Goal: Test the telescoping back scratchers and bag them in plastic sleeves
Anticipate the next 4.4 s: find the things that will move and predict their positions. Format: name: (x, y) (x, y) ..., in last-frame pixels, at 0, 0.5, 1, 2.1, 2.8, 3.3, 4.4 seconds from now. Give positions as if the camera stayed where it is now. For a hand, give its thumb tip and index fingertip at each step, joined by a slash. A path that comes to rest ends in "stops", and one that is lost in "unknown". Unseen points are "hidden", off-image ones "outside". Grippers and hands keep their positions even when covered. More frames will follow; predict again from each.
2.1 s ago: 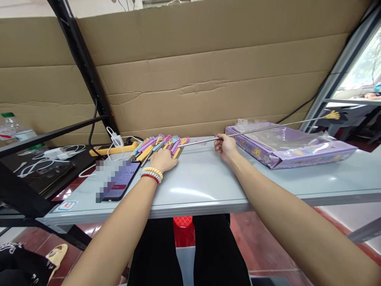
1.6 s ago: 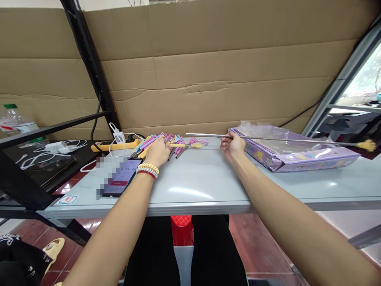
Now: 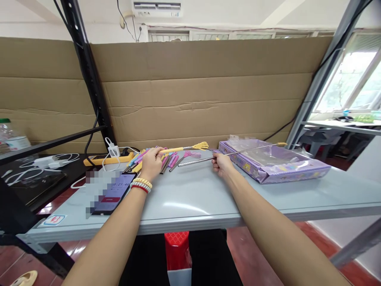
yellow telescoping back scratcher: (235, 153) (216, 158) (238, 152) (238, 152) (238, 152) (230, 155) (252, 149)
yellow telescoping back scratcher: (183, 149) (185, 146) (205, 153) (203, 145) (175, 160) stops
yellow handle grip: (171, 150) (173, 149) (190, 159) hidden hidden hidden (168, 157)
left hand: (161, 152)/(166, 151) (162, 151)/(166, 150) (181, 162)/(185, 160) (163, 157)/(160, 159) (173, 162)/(171, 163) (146, 161)/(141, 161) (166, 157)/(169, 157)
right hand: (211, 154)/(215, 157) (220, 145)/(225, 155) (216, 136)/(213, 147) (227, 132)/(214, 134) (205, 139)/(208, 135) (223, 149)/(227, 150) (232, 143)/(230, 146)

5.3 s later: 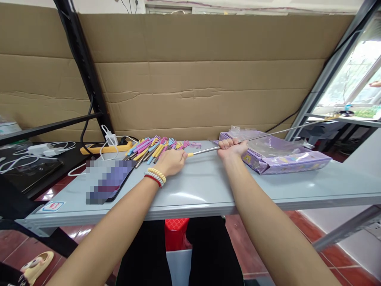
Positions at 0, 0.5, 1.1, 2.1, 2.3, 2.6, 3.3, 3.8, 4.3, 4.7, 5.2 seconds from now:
yellow telescoping back scratcher: (253, 139) (250, 139) (249, 135) (246, 125) (250, 117) (253, 117) (269, 120) (231, 144) (221, 145) (269, 125) (280, 117)
left hand: (185, 154)/(182, 160) (182, 153)/(179, 161) (194, 157)/(186, 163) (197, 157)/(191, 161) (194, 158)/(191, 159) (196, 155)/(194, 160) (193, 161)/(194, 156) (167, 147)/(165, 153) (155, 141)/(153, 150) (188, 153)/(186, 155) (195, 157)/(190, 159)
right hand: (248, 142)/(236, 144) (251, 137)/(237, 137) (219, 133)/(227, 143) (202, 138)/(214, 145) (204, 133)/(211, 146) (225, 129)/(214, 145) (247, 123)/(235, 135) (265, 136)/(252, 139) (246, 134)/(237, 140) (218, 127)/(212, 145) (210, 132)/(212, 148)

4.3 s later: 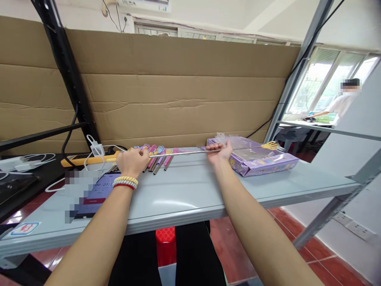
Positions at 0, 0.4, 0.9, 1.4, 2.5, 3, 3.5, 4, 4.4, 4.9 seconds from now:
yellow telescoping back scratcher: (205, 151) (242, 133) (249, 125) (245, 125) (202, 148) (193, 148) (195, 147) (206, 148) (199, 145) (184, 150)
yellow handle grip: hidden hidden (178, 165) (184, 165) hidden hidden hidden hidden (144, 150) (161, 156)
left hand: (144, 150)/(142, 159) (177, 160)/(175, 162) (184, 164)/(179, 166) (185, 167)/(181, 170) (131, 153)/(136, 150) (120, 154)/(119, 148) (126, 153)/(129, 149) (143, 155)/(148, 151) (143, 153)/(143, 150) (158, 158)/(153, 159)
right hand: (229, 140)/(221, 146) (204, 135)/(199, 152) (196, 139)/(199, 154) (189, 146)/(201, 154) (256, 143)/(250, 142) (272, 144)/(261, 141) (268, 143)/(261, 143) (257, 142)/(263, 140) (244, 140)/(251, 138) (203, 140)/(210, 142)

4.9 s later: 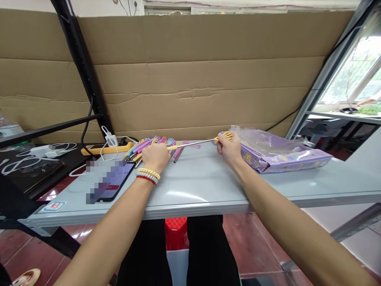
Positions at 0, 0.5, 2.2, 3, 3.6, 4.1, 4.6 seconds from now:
yellow telescoping back scratcher: (195, 143) (195, 145) (221, 131) (187, 140) (226, 136) (184, 143) (188, 147)
yellow handle grip: (171, 148) (183, 147) hidden hidden hidden (177, 145) (178, 152)
left hand: (168, 150)/(163, 151) (184, 150)/(179, 148) (159, 143)/(163, 142) (158, 145)/(159, 149) (160, 146)/(163, 147) (170, 148)/(170, 150) (181, 153)/(177, 156)
right hand: (216, 133)/(224, 135) (205, 137)/(207, 142) (298, 115)/(300, 117) (225, 127)/(224, 136) (323, 122)/(316, 125) (190, 135)/(188, 145) (200, 137)/(202, 150)

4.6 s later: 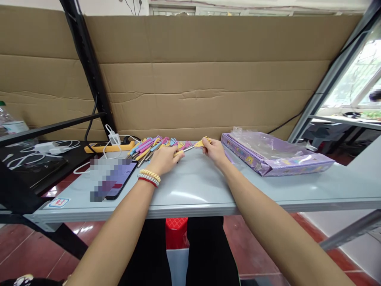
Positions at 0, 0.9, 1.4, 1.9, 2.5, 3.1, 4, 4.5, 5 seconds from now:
yellow telescoping back scratcher: (190, 148) (192, 161) (188, 162) (190, 162) (190, 161) (192, 154) (184, 143) stops
yellow handle grip: (180, 153) (184, 166) (182, 167) (184, 168) (184, 167) (184, 163) (176, 152) stops
left hand: (183, 155)/(179, 157) (181, 171)/(177, 173) (180, 171)/(174, 174) (184, 171)/(177, 174) (183, 170)/(176, 175) (182, 169)/(180, 171) (178, 156)/(175, 155) stops
right hand: (203, 138)/(204, 151) (201, 153)/(203, 157) (200, 159)/(201, 160) (197, 161)/(199, 162) (196, 161)/(197, 162) (193, 150)/(198, 155) (190, 169)/(190, 166) (262, 154)/(265, 151) (272, 136)/(274, 134)

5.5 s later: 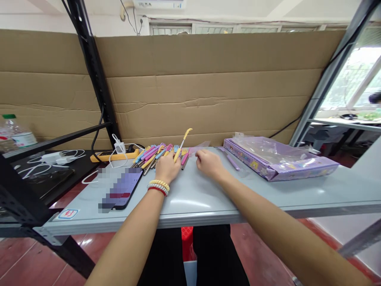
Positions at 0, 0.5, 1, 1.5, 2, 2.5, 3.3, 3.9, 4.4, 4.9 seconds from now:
yellow telescoping back scratcher: (182, 145) (197, 153) (200, 154) (205, 152) (193, 158) stops
yellow handle grip: (177, 155) (187, 164) (192, 165) (198, 166) hidden hidden hidden hidden hidden hidden
clear plastic sleeve: (201, 147) (192, 152) (192, 155) (182, 154) (174, 144) (171, 146) (171, 144) (170, 148) (173, 147) (169, 143)
left hand: (179, 158)/(177, 160) (188, 165)/(188, 168) (194, 163)/(192, 156) (184, 157)/(183, 162) (166, 149)/(159, 146) (170, 150)/(169, 146) (175, 151)/(168, 144) (175, 152)/(171, 146) (170, 147)/(171, 146) (173, 151)/(176, 148)
right hand: (200, 159)/(196, 158) (190, 158)/(191, 166) (193, 158)/(193, 164) (200, 151)/(201, 156) (195, 162)/(195, 167) (201, 159)/(197, 159) (198, 162)/(196, 164) stops

